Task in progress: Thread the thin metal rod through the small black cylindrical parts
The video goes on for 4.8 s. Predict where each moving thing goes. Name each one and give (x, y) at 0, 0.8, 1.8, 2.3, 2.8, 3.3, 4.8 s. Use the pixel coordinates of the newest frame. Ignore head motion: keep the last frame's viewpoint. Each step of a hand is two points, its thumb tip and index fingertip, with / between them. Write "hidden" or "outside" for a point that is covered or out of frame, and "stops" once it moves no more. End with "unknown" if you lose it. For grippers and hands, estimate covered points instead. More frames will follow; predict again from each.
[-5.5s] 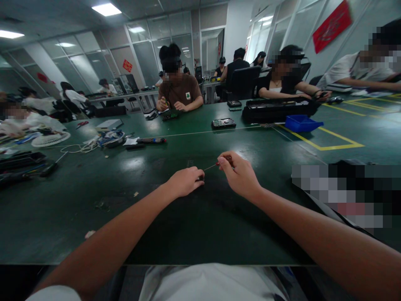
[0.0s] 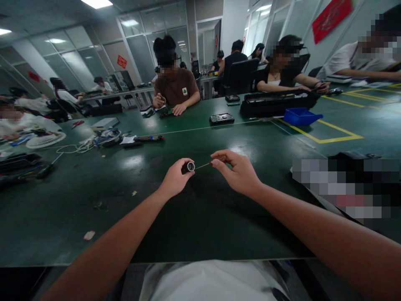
right hand: (213, 161)/(210, 158) (211, 162)/(209, 160) (212, 157)/(216, 163) (212, 157)/(216, 166) (212, 157)/(217, 166) (210, 158)/(228, 176) (214, 156)/(213, 158)

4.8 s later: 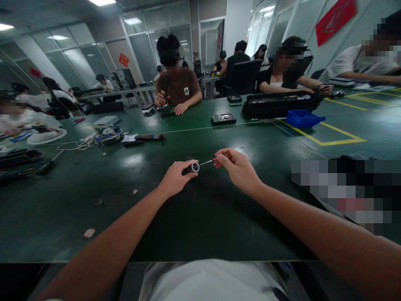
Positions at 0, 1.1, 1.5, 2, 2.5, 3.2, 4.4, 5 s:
right hand: (217, 155)/(215, 157) (217, 159)/(213, 160) (217, 157)/(213, 161) (219, 158)/(215, 152) (225, 146)/(222, 153) (215, 159)/(212, 158) (219, 156)/(216, 156) (214, 161)/(211, 160)

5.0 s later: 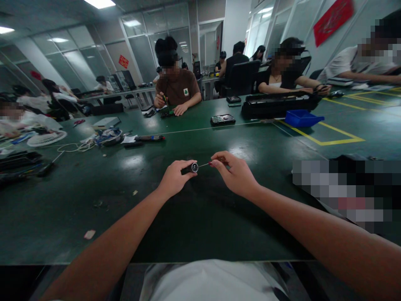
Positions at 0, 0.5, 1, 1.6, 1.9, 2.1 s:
black cylindrical part with silver rim: (191, 168) (191, 168) (191, 169) (183, 158) (190, 171) (195, 178)
small round ring insert: hidden hidden (197, 170) (203, 181) stops
left hand: (195, 173)/(197, 162) (195, 175)/(197, 162) (196, 175)/(198, 163) (186, 160)/(187, 152) (197, 172)/(197, 167) (201, 180)/(205, 173)
right hand: (214, 162)/(211, 161) (219, 157)/(216, 159) stops

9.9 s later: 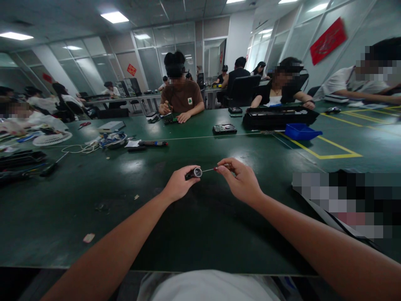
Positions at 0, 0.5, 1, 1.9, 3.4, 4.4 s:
left hand: (199, 179)/(201, 167) (200, 182)/(203, 171) (201, 184)/(204, 172) (201, 184)/(205, 173) (200, 180)/(202, 169) (194, 171)/(193, 163)

